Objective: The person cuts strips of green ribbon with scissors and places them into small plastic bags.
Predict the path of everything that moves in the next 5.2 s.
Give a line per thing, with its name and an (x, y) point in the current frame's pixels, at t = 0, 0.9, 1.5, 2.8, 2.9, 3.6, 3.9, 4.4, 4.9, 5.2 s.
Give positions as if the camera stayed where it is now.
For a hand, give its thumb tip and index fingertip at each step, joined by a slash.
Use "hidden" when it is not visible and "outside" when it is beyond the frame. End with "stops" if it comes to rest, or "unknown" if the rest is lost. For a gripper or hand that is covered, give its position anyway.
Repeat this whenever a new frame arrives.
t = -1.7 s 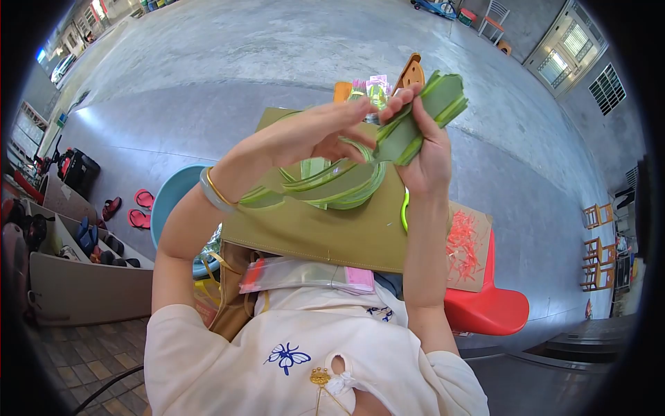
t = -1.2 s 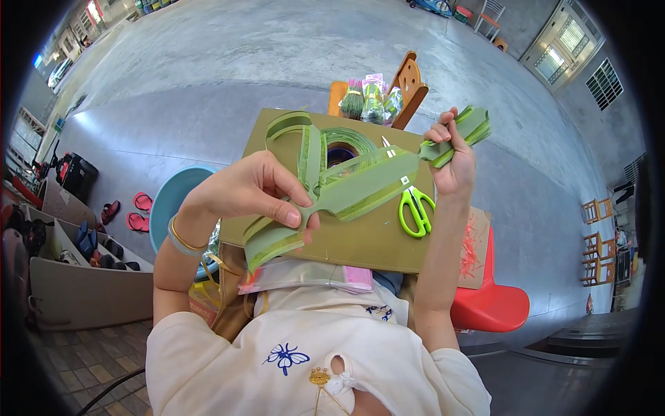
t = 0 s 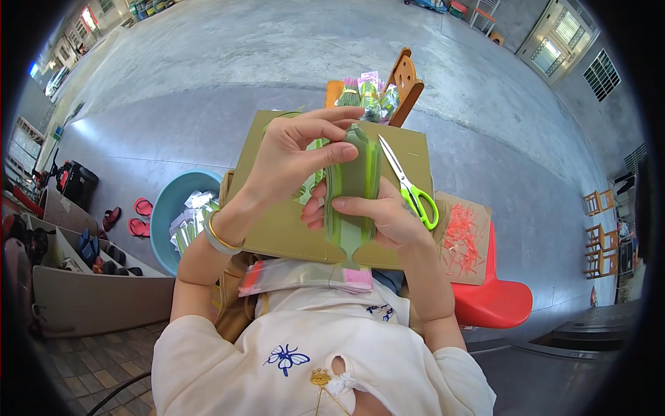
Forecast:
green ribbon strip: (352, 189) (345, 200) (337, 188) (390, 179) (392, 176) (408, 159) (402, 160) (365, 175) (408, 165) (410, 166)
left hand: (351, 152)/(356, 142) (339, 159)/(348, 150) (332, 169)/(339, 147) (354, 208)/(363, 203) (360, 196)/(364, 195) (364, 193)/(363, 183) (363, 207)/(367, 184) (329, 204)/(325, 198) (286, 285)/(291, 282) (271, 280)/(275, 277)
right hand: (335, 196)/(319, 184) (334, 208)/(316, 201) (341, 198)/(349, 159) (399, 163)/(366, 153) (405, 162)/(374, 147) (393, 158)/(377, 151) (384, 163)/(365, 159) (370, 187)/(361, 193) (408, 165)/(390, 174) (410, 166)/(393, 174)

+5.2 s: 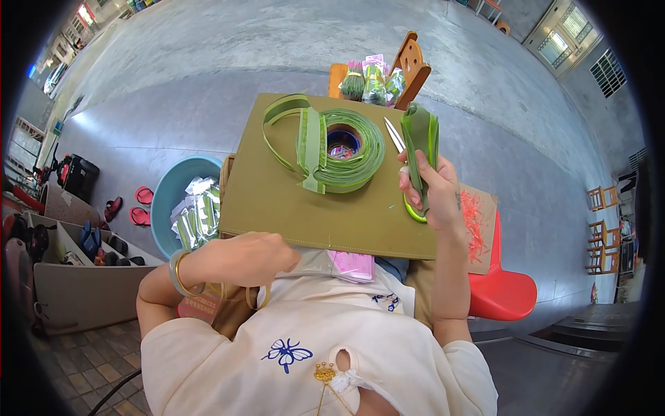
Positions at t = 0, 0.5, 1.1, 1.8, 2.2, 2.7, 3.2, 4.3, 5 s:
green ribbon strip: (420, 150) (411, 184) (383, 146) (375, 169) (348, 200) (364, 186) (353, 180) (338, 162) (336, 153)
clear plastic bag with header: hidden (245, 178) (341, 158) (339, 149) (320, 138) (338, 149) (347, 153) (329, 149) (336, 156)
clear plastic bag with header: hidden (269, 116) hidden hidden hidden (305, 128) (320, 109) (360, 139) (376, 164)
left hand: (273, 269)/(277, 265) (251, 140)/(260, 141) (329, 172)/(343, 142) (322, 170)/(329, 156) (327, 169)/(329, 146) (334, 190)/(361, 171) (333, 187)/(353, 174) (341, 196)/(353, 160) (347, 207)/(345, 158)
right hand: (420, 150)/(402, 157) (410, 186)/(382, 187) (379, 140)/(370, 147) (374, 168)/(361, 174) (350, 201)/(343, 214) (363, 188)/(353, 195) (356, 196)/(342, 209) (355, 206)/(352, 180) (348, 216)/(348, 183)

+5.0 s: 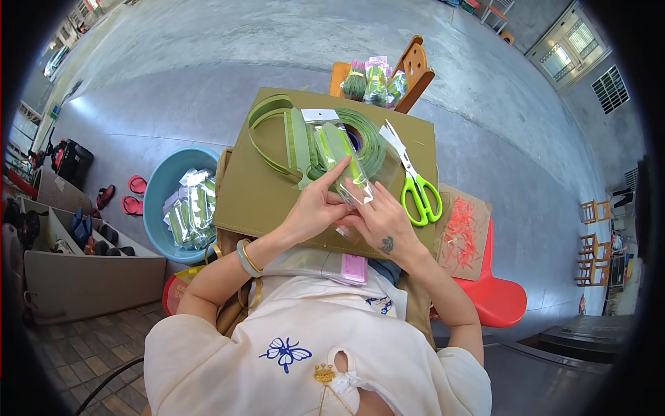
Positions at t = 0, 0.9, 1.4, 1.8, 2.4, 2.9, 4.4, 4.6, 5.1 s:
clear plastic bag with header: (378, 166) (344, 217) stops
left hand: (346, 208)/(346, 158) (344, 204)/(364, 186) (348, 216)/(360, 203) (349, 215)/(365, 202) (340, 202)/(351, 193) (332, 192)/(345, 182) (318, 200)/(317, 204) (319, 200)/(318, 204) (323, 196)/(321, 200)
right hand: (347, 217)/(349, 183) (346, 226)/(357, 199) (359, 229)/(366, 220) (364, 220)/(370, 217) (455, 239)/(460, 240) (471, 224)/(472, 227) (347, 199)/(353, 202) (349, 196)/(351, 194) (352, 191)/(366, 195)

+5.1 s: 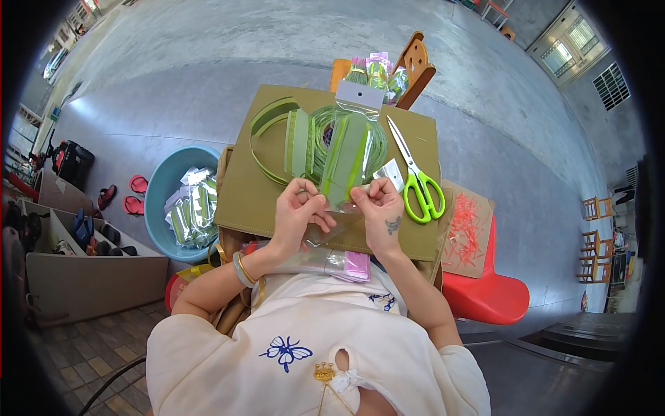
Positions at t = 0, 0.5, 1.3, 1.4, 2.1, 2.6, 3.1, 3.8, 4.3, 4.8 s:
green ribbon strip: (348, 158) (205, 109) hidden hidden hidden hidden hidden hidden hidden hidden
clear plastic bag with header: (350, 149) (202, 101) hidden hidden hidden hidden hidden hidden hidden hidden
clear plastic bag with header: (345, 218) (345, 218) (338, 219) (334, 227) (322, 234) stops
green-handled scissors: (415, 173) (415, 173) (415, 173) (415, 173) (416, 173) (419, 175) (442, 168) (375, 203) stops
roll of green ribbon: (335, 140) (335, 140) (344, 145) stops
left hand: (325, 194)/(323, 198) (213, 146)/(226, 153) (300, 201)/(296, 182) (301, 200)/(296, 188) (196, 184)/(187, 164) (230, 202)/(225, 191) (320, 207)/(314, 182) (331, 147)/(330, 154) (331, 160)/(330, 166) (329, 160)/(328, 165)
right hand: (355, 189)/(368, 193) (400, 170)/(403, 171) (389, 189)/(396, 172) (386, 211)/(392, 198) (419, 197)/(433, 193) (422, 191)/(431, 192) (456, 190)/(423, 196) (412, 230)/(370, 238) (400, 226)/(366, 236) (392, 227)/(376, 238)

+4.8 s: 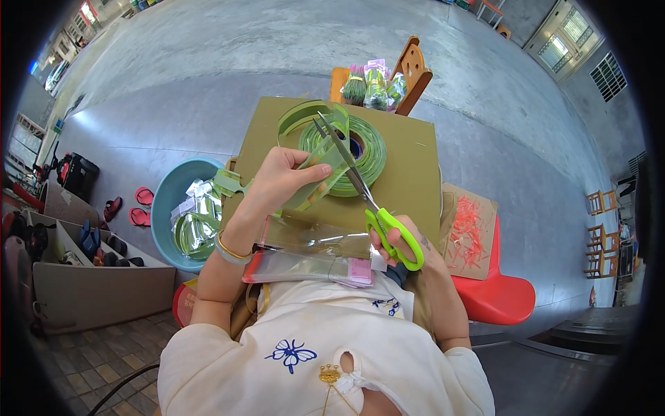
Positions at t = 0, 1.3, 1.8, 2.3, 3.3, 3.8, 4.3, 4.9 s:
green-handled scissors: (373, 208) (422, 191) stops
green ribbon strip: hidden (442, 136) (366, 162) (420, 110) (382, 129) (487, 130) (492, 141) (392, 129)
left hand: (327, 169)/(327, 174) (375, 169)/(381, 150) (425, 134)/(432, 125) (390, 99)/(402, 81) (436, 88)/(419, 81) (342, 195)/(347, 196) (383, 193)/(377, 186) (414, 73)/(410, 68)
right hand: (391, 232)/(377, 243) (497, 107)/(495, 108) (374, 130)/(363, 106) (430, 91)/(408, 66) (417, 101)/(371, 81) (502, 106)/(497, 98) (495, 121)/(483, 108) (419, 117)/(376, 96)

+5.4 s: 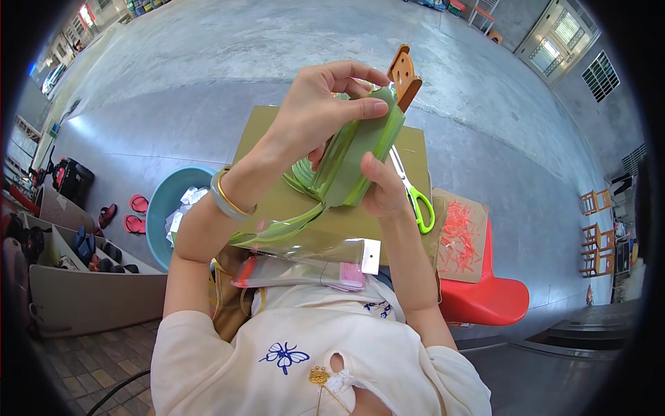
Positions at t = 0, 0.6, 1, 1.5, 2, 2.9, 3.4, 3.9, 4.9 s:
green ribbon strip: (361, 149) (455, 133) (418, 136) (369, 173) (365, 180) (355, 186) (343, 167) (338, 202) (379, 170)
left hand: (383, 107)/(381, 82) (321, 219)/(338, 214) (347, 225)/(351, 202) (382, 108)/(379, 105) (364, 145)/(383, 123) (351, 157)/(359, 139) (340, 145)/(341, 131) (337, 153)/(360, 127) (348, 209)/(359, 203)
right hand: (367, 150)/(326, 129) (466, 112)/(464, 99) (426, 118)/(404, 115) (391, 141)/(337, 152) (354, 195)/(328, 194) (347, 183)/(325, 188) (357, 182)/(352, 137) (338, 205)/(327, 202) (386, 156)/(351, 150)

